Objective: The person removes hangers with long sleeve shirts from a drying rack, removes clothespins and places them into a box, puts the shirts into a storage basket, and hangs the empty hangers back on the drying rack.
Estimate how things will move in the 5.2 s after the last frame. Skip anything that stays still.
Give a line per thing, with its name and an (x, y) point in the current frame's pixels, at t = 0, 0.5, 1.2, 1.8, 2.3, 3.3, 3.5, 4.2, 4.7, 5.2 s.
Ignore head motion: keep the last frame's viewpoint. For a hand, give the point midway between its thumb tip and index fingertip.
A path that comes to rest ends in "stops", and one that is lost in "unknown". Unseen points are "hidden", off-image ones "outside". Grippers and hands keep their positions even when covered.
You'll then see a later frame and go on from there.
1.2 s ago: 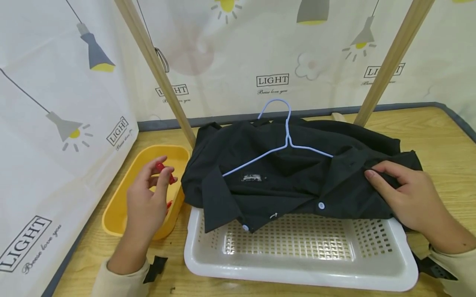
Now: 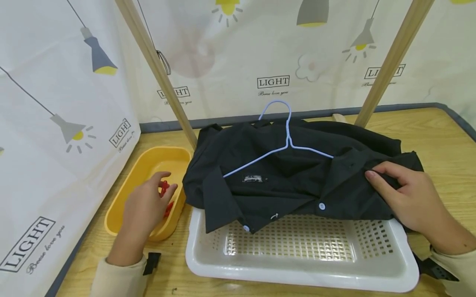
red clothespin: (164, 187) (167, 194) (169, 197) hidden hidden (161, 204) stops
left hand: (177, 179) (178, 188) (179, 192) (179, 178) (206, 172) (227, 181) (226, 180) (223, 181) stops

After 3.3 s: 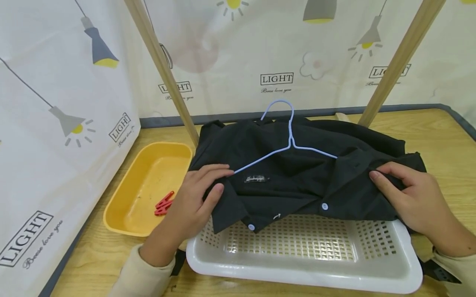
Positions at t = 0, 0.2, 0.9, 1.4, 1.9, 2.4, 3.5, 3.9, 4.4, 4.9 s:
left hand: (229, 178) (228, 178) (225, 179) (224, 179) (222, 179) (221, 179) (213, 182) (213, 182) (216, 188) (214, 178)

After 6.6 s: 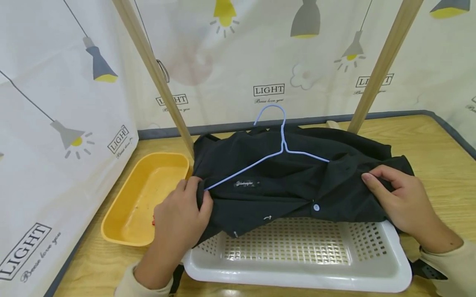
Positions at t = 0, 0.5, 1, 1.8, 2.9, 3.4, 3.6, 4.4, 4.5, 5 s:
left hand: (206, 186) (203, 183) (198, 182) stops

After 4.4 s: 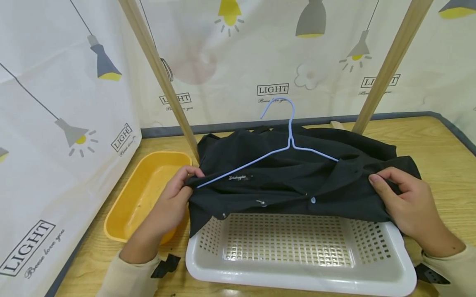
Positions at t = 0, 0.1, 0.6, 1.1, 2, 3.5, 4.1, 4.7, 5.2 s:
light blue wire hanger: (291, 148) (290, 149) (291, 148) (291, 148) (293, 146) (297, 141) stops
left hand: (199, 180) (200, 180) (200, 180) (199, 180) (195, 180) (200, 180) (204, 179) (213, 180) (217, 183)

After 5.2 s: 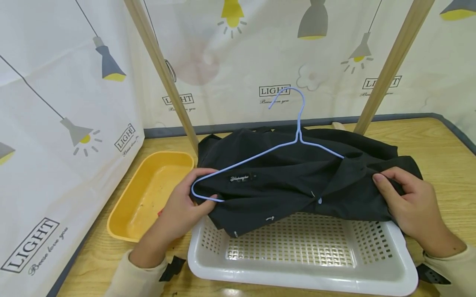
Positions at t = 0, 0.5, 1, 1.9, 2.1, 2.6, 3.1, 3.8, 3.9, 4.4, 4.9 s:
light blue wire hanger: (298, 143) (299, 143) (300, 145) (296, 146) (295, 146) (292, 145) (269, 137) (227, 125) (228, 124) (270, 146) (283, 152)
left hand: (219, 183) (217, 183) (213, 184) (213, 178) (216, 180) (213, 179) (187, 169) (148, 167) (149, 167) (178, 169) (188, 173)
right hand: (369, 179) (370, 178) (370, 178) (367, 178) (366, 178) (365, 178) (364, 179) (365, 179) (366, 179) (370, 172) (362, 191)

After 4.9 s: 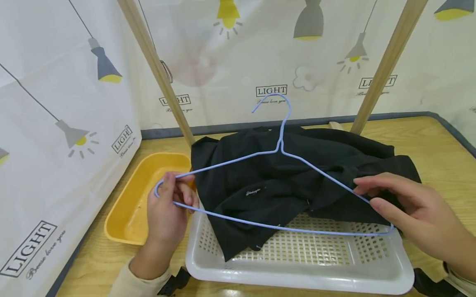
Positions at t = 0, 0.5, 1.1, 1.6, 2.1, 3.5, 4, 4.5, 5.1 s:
light blue wire hanger: (280, 152) (284, 149) (310, 123) (333, 98) (378, 46) (386, 4) (391, 0) stops
left hand: (185, 174) (189, 174) (203, 185) (227, 198) stops
right hand: (359, 190) (357, 193) (381, 175) (395, 161) (442, 118) (442, 84) unknown

